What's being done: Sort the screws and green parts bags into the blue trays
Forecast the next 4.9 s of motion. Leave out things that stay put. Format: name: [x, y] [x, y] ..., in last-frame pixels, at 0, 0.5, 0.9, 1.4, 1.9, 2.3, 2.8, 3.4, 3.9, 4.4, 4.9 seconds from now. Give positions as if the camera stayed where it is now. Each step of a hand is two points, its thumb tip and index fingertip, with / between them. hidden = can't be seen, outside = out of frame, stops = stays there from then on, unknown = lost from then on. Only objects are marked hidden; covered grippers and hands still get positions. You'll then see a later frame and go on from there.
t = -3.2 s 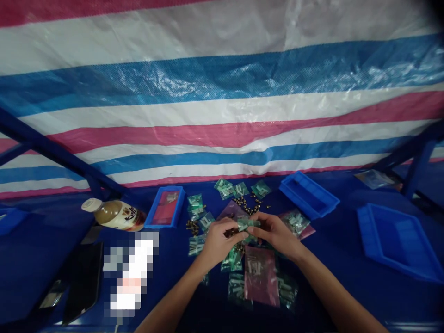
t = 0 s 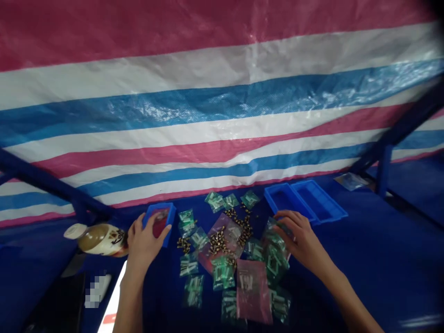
blue tray with pink bag: [159, 222] [169, 206] [255, 189] [284, 194] [282, 201] [282, 201] [282, 201] [278, 200] [267, 197] stops
small blue tray: [284, 202] [287, 202] [314, 199] [357, 215] [237, 233] [163, 221] [158, 220] [159, 216] [158, 220] stops
green parts bag: [279, 228] [301, 230] [329, 231] [369, 257] [285, 241] [243, 233] [317, 190] [285, 190] stops
left hand: [165, 224]/[156, 213] [180, 209]/[159, 189] [267, 199]/[253, 175] [300, 201]/[285, 186] [217, 235]/[214, 221] [152, 227]/[150, 217] [148, 228]/[142, 216] [159, 221]/[150, 209] [196, 225]/[199, 216] [215, 239]/[216, 231] [214, 237]/[215, 234]
right hand: [277, 227]/[276, 227] [305, 228]/[296, 230] [340, 231]/[331, 226] [381, 255]/[373, 247] [252, 277]/[244, 279] [253, 232]/[248, 230] [323, 188]/[328, 181] [292, 203]/[293, 191] [284, 199]/[280, 189] [251, 235]/[238, 226] [248, 233]/[245, 233]

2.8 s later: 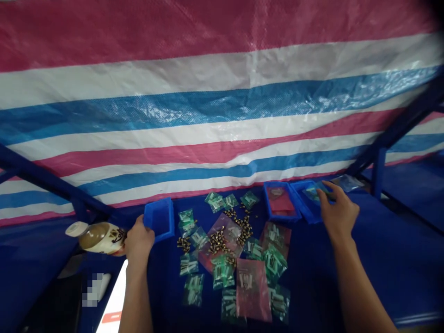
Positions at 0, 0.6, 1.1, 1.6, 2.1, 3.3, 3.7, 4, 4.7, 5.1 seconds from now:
blue tray with pink bag: [281, 201] [278, 201] [270, 198] stops
green parts bag: [316, 191] [288, 191] stops
left hand: [150, 227]/[144, 215] [161, 220]/[152, 208] [197, 224]/[200, 216] [216, 238]/[217, 231] [215, 236]/[216, 234] [198, 230]/[197, 229] [167, 222]/[161, 230] [201, 230]/[199, 230] [233, 251]/[231, 246] [192, 225]/[193, 222]
right hand: [321, 189]/[326, 182] [292, 203]/[292, 191] [284, 199]/[279, 190] [251, 234]/[238, 226] [248, 232]/[246, 233] [243, 233]/[238, 234] [245, 237]/[240, 236] [235, 253]/[229, 250] [237, 249]/[232, 248] [243, 239]/[239, 233]

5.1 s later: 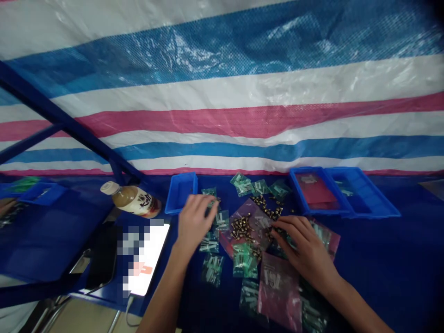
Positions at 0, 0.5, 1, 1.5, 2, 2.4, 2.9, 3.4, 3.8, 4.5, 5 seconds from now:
left hand: [216, 204]/[217, 201] [212, 205]/[212, 204] [233, 226]/[233, 225] [240, 226]/[237, 224] [262, 246]/[259, 241] [263, 246]/[262, 239] [241, 224]/[243, 220] [198, 199]/[197, 196] [234, 223]/[241, 218] [255, 238]/[258, 232] [261, 245]/[266, 237]
right hand: [276, 233]/[271, 224] [274, 233]/[270, 228] [272, 238]/[267, 234] [273, 237]/[266, 233] [269, 244]/[264, 242] [270, 243]/[264, 242] [271, 241]/[265, 239] [275, 236]/[269, 233] [276, 236]/[269, 233] [269, 242]/[263, 234] [269, 247]/[262, 242]

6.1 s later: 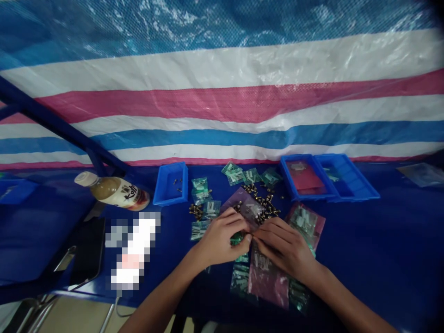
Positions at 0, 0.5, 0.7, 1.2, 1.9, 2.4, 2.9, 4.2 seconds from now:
left hand: [249, 235]/[249, 238] [253, 234]/[253, 227] [252, 232]/[253, 227] [169, 186]/[167, 191] [212, 194]/[214, 191] [223, 200]/[226, 192] [251, 226]/[250, 220] [211, 197]/[211, 198]
right hand: [258, 241]/[250, 238] [263, 235]/[255, 231] [261, 234]/[254, 230] [263, 232]/[255, 226] [260, 232]/[253, 228] [262, 231]/[255, 225] [260, 228]/[254, 221] [262, 232]/[254, 226]

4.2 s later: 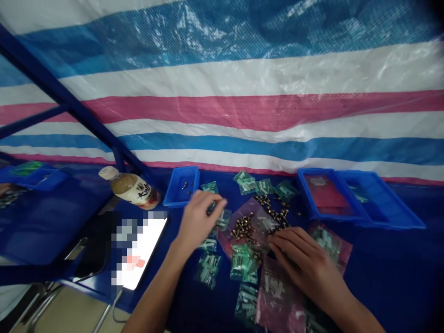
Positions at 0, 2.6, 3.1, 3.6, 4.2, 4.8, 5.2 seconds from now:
left hand: [222, 204]/[222, 205] [211, 215]/[207, 215] [211, 214]/[209, 216] [218, 210]/[222, 212] [258, 243]/[267, 244] [268, 246]/[267, 241] [243, 218]/[238, 215]

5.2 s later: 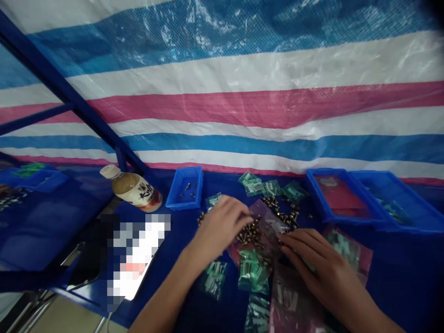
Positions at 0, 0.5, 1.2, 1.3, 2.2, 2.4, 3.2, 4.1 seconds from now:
green parts bag: [213, 201] [213, 201] [217, 198] [219, 197] [347, 214] [419, 212] [396, 210] [396, 210]
green parts bag: [343, 247] [343, 247] [343, 247] [343, 247] [343, 247] [343, 247] [342, 251] [281, 235]
left hand: [252, 221]/[246, 218] [215, 199]/[214, 196] [215, 201]/[218, 196] [216, 199]/[219, 193] [268, 235]/[271, 221] [254, 222]/[258, 211] [252, 220]/[253, 212] [278, 239]/[270, 235]
right hand: [287, 253]/[276, 240] [293, 253]/[281, 240] [292, 254]/[280, 243] [292, 253]/[281, 243] [352, 224]/[347, 214] [408, 209]/[411, 198] [337, 251]/[336, 244] [296, 252]/[290, 254]

